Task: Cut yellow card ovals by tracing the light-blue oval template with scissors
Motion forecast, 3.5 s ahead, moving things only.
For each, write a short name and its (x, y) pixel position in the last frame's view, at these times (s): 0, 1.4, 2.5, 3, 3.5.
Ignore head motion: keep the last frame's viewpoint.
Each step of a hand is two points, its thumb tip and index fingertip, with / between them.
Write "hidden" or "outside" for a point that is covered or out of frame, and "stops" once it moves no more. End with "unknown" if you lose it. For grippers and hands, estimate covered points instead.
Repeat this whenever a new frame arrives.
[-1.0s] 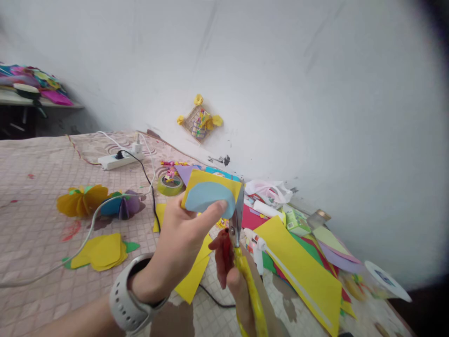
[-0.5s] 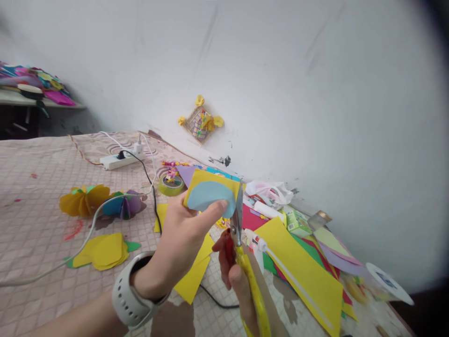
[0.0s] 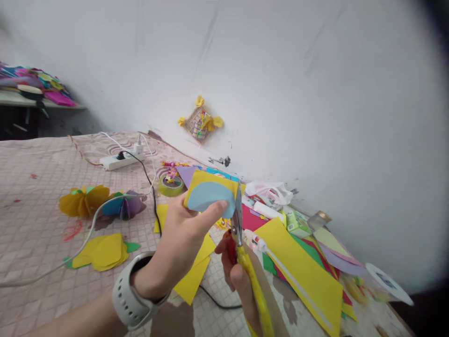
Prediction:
light-blue oval template with yellow card: (213, 194) (211, 194) (209, 193) (210, 193) (204, 186)
left hand: (227, 199)/(226, 205) (225, 199)/(223, 202) (225, 199)/(223, 202) (224, 199)/(224, 203) (220, 191)/(222, 192)
right hand: (229, 271)/(220, 259) (232, 263)/(231, 264) (234, 259)/(229, 267) (230, 261)/(236, 269) (250, 291)/(236, 266)

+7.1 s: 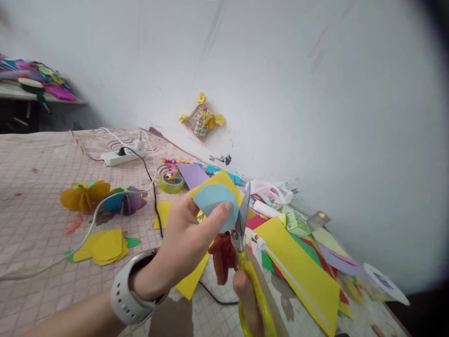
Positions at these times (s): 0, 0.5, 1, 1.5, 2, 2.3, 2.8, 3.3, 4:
right hand: (234, 277)/(214, 259) (230, 272)/(216, 262) (228, 273)/(217, 263) (228, 267)/(218, 263) (229, 265)/(220, 264) (231, 265)/(222, 266) (230, 267)/(222, 268) (230, 263)/(217, 266) (231, 259)/(228, 269)

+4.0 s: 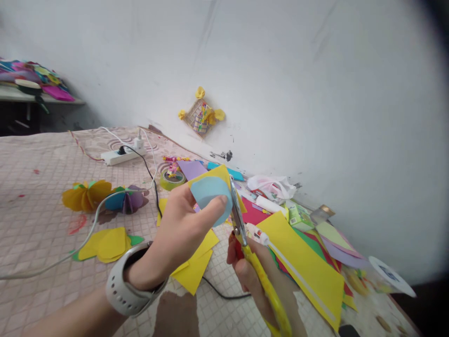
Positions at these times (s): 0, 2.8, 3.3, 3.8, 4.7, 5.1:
scissors with yellow and red handles: (243, 241) hidden (239, 228) (285, 227) (250, 229) (233, 232)
light-blue oval template with yellow card: (212, 195) (217, 201) (217, 202) (237, 232) (214, 195) (205, 187)
left hand: (228, 195)/(226, 206) (231, 203)/(226, 209) (232, 203)/(227, 209) (243, 237)/(240, 242) (227, 193)/(222, 200) (216, 181)/(213, 187)

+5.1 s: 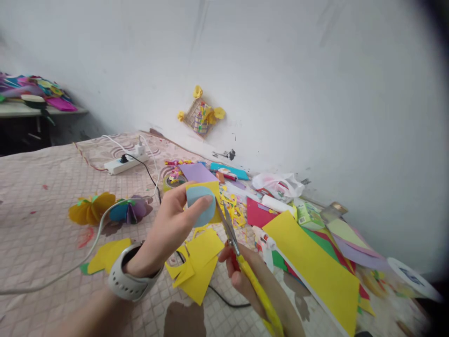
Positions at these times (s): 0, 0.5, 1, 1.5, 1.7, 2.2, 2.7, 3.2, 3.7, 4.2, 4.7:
scissors with yellow and red handles: (235, 248) (238, 248) (241, 250) (240, 249) (241, 250) (241, 249) (242, 250) stops
light-blue oval template with yellow card: (203, 202) (207, 208) (208, 209) (217, 221) stops
left hand: (214, 196)/(212, 201) (221, 201)/(217, 208) (222, 202)/(220, 207) (232, 214)/(230, 219) (233, 216)/(229, 222) (232, 214)/(227, 222) (232, 216)/(228, 223) (232, 217)/(228, 224) (231, 217)/(225, 226) stops
right hand: (230, 273)/(225, 266) (234, 273)/(227, 268) (238, 274)/(229, 272) (238, 269)/(227, 272) (238, 271)/(228, 275) (237, 268)/(230, 276) (239, 269)/(231, 274) (242, 272)/(238, 276) (239, 270)/(239, 277) (238, 268)/(241, 276) (237, 267)/(244, 275)

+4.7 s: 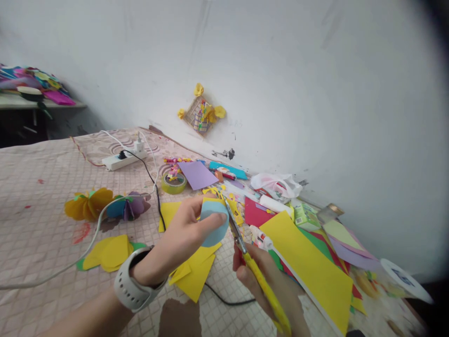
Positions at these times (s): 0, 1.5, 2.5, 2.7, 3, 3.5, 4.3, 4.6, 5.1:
scissors with yellow and red handles: (243, 249) hidden (228, 248) (233, 250) (236, 250) (237, 250) stops
light-blue oval template with yellow card: (214, 221) (238, 245) (202, 199) (210, 209) (213, 212) stops
left hand: (230, 216)/(222, 225) (249, 254)/(239, 261) (214, 197)/(206, 210) (223, 206)/(217, 219) (227, 211)/(221, 224) stops

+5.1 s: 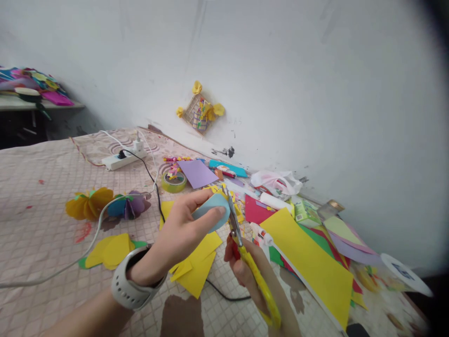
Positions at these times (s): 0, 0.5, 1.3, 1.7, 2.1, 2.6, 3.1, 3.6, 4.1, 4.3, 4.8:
scissors with yellow and red handles: (239, 243) (241, 246) (241, 246) (241, 246) (242, 245) (242, 245) (242, 245) (243, 245) (246, 248) (263, 260) (278, 241)
light-blue oval template with yellow card: (213, 211) (214, 221) (214, 221) (214, 221) (214, 221) (213, 220) (213, 220) (213, 221) (214, 221) (213, 215) (238, 255)
left hand: (228, 208)/(222, 219) (227, 222)/(224, 231) (228, 221)/(232, 230) (227, 223)/(230, 232) (228, 224)/(230, 232) (228, 222)/(230, 231) (228, 222)/(229, 231) (228, 222)/(229, 232) (230, 221)/(230, 230) (228, 214)/(226, 223) (246, 261)/(241, 270)
right hand: (233, 260)/(228, 264) (237, 268)/(227, 260) (237, 269)/(226, 260) (238, 269)/(226, 259) (239, 270)/(226, 257) (238, 266)/(231, 267) (235, 266)/(234, 267) (235, 265)/(237, 270) (235, 274)/(235, 263) (252, 302)/(252, 273) (248, 249)/(256, 246)

